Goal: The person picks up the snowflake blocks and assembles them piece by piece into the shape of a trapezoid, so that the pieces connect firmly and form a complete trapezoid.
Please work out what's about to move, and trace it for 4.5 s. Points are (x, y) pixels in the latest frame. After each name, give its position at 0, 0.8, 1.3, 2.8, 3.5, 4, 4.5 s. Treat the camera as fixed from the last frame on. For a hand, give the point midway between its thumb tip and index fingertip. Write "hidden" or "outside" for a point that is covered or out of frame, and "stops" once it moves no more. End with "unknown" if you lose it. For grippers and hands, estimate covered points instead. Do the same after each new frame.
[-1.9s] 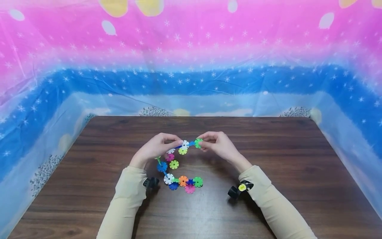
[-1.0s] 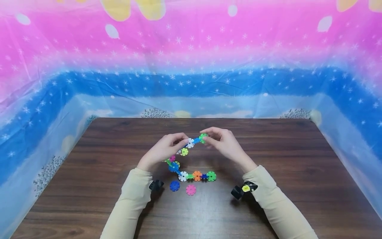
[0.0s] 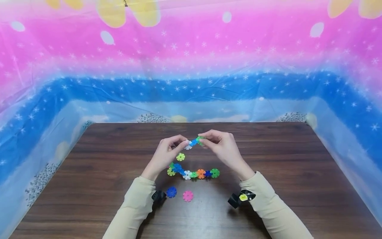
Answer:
multicolored snowflake block chain: (176, 167) (178, 172) (178, 173) (179, 179) (180, 180) (185, 177) (188, 177)
pink snowflake block: (188, 196) (188, 196) (188, 196) (226, 158) (221, 158) (220, 161) (220, 162)
left hand: (186, 142) (189, 144) (189, 145) (194, 153) (197, 157) (197, 160) (199, 160)
right hand: (195, 137) (200, 135) (189, 186) (218, 154) (216, 151) (214, 154) (214, 153)

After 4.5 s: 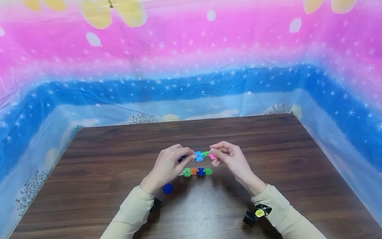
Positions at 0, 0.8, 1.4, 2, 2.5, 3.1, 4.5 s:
multicolored snowflake block chain: (182, 173) (177, 173) (161, 176) (159, 175) (156, 177) (154, 184) (162, 184)
pink snowflake block: (213, 156) (211, 152) (198, 142) (197, 141) (194, 141) (188, 143) (195, 149)
dark blue snowflake block: (168, 189) (168, 189) (168, 189) (175, 204) (180, 211) (204, 140) (202, 146)
left hand: (192, 156) (188, 152) (177, 147) (176, 147) (178, 143) (184, 146) (185, 154)
right hand: (206, 148) (206, 143) (181, 185) (173, 206) (177, 206) (199, 139) (197, 143)

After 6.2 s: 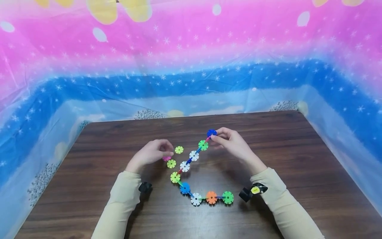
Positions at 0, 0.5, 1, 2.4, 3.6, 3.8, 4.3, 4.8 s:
multicolored snowflake block chain: (175, 177) (181, 173) (181, 173) (185, 175) (237, 202) (237, 203) (235, 196) (233, 199)
pink snowflake block: (208, 139) (216, 138) (217, 141) (220, 141) (215, 149) (212, 151) (209, 146) (208, 146)
dark blue snowflake block: (212, 134) (220, 134) (223, 137) (225, 136) (210, 143) (207, 145) (205, 140) (204, 140)
yellow snowflake block: (171, 163) (172, 163) (183, 157) (189, 146) (187, 143) (195, 146) (198, 144) (197, 143)
left hand: (172, 151) (169, 162) (183, 160) (188, 147) (186, 145) (191, 146) stops
right hand: (207, 136) (213, 131) (215, 136) (219, 138) (206, 142) (204, 145) (201, 141) (201, 141)

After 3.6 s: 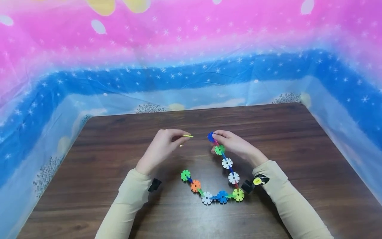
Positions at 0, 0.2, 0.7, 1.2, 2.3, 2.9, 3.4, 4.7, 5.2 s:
multicolored snowflake block chain: (238, 195) (237, 195) (236, 189) (233, 191) (233, 188) (235, 193) (235, 196) (233, 190) (234, 194)
yellow snowflake block: (188, 136) (196, 139) (199, 137) (198, 136) (205, 131) (204, 138) (203, 141) (201, 136) (201, 139)
yellow snowflake block: (181, 145) (181, 145) (181, 145) (181, 145) (181, 145) (181, 145) (180, 152) (192, 139) (194, 141)
left hand: (186, 139) (192, 140) (194, 139) (192, 139) (184, 134) (179, 145) (177, 151) (188, 138) (191, 140)

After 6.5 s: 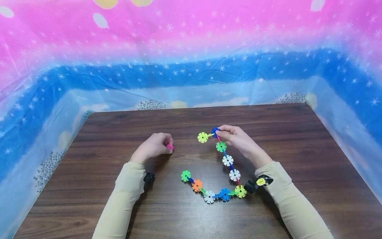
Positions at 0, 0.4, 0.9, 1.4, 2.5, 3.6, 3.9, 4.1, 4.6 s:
multicolored snowflake block chain: (240, 191) (239, 190) (239, 189) (239, 189) (238, 192) (234, 195) (234, 202) (236, 195) (233, 182)
dark blue snowflake block: (215, 133) (216, 131) (216, 130) (217, 129) (214, 131) (216, 133) (221, 136) (229, 129) (242, 121)
yellow snowflake block: (203, 137) (203, 135) (204, 133) (204, 133) (201, 136) (202, 134) (206, 137) (214, 129) (228, 118)
magenta snowflake block: (170, 147) (191, 136) (197, 136) (196, 135) hidden hidden hidden (206, 129) (221, 114)
left hand: (169, 147) (189, 136) (193, 137) (194, 137) (192, 137) (193, 135) (197, 136) (193, 132) (187, 153)
right hand: (211, 133) (211, 132) (212, 130) (213, 130) (210, 132) (208, 129) (203, 133) (209, 128) (223, 116)

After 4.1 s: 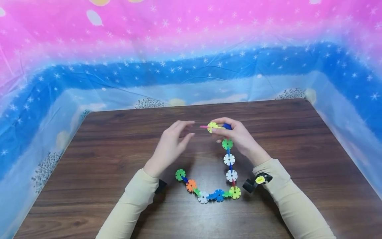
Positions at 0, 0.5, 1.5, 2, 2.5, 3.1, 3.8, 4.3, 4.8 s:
multicolored snowflake block chain: (235, 193) (232, 180) (173, 184) (169, 191) (169, 192) (171, 193) (168, 172) (166, 168) (166, 168)
pink snowflake block: hidden hidden (214, 152) (212, 158) (215, 164) (217, 164) (215, 159) stops
dark blue snowflake block: (227, 127) (240, 119) (216, 147) (215, 153) (220, 161) (222, 162) (222, 157) stops
yellow snowflake block: (213, 127) (227, 115) (205, 138) (204, 143) (210, 147) (211, 146) (213, 143) (217, 139) (217, 139)
magenta snowflake block: (204, 127) (219, 112) (198, 135) (197, 137) (203, 144) (207, 142) (213, 134) stops
left hand: (191, 130) (186, 151) (184, 127) (182, 132) (185, 141) (177, 148) (187, 139) stops
right hand: (207, 126) (221, 114) (198, 135) (197, 140) (193, 145) (197, 144) (200, 131) stops

